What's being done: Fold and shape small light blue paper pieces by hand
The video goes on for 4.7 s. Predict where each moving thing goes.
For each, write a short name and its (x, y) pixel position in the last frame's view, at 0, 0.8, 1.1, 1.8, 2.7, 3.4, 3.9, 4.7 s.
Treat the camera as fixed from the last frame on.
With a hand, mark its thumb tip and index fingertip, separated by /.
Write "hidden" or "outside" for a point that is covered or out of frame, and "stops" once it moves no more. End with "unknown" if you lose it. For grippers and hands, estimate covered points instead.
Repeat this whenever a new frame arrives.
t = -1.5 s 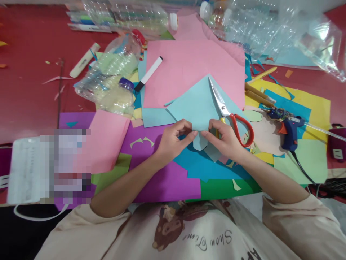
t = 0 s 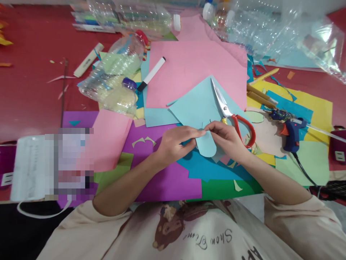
small light blue paper piece: (206, 143) (202, 135) (202, 136) (202, 134) (202, 135) (203, 137) stops
left hand: (195, 135)/(208, 136) (202, 134)/(201, 128) (201, 133)/(201, 129) (202, 132)/(200, 129) (199, 133)/(201, 134) (200, 128)/(198, 128) stops

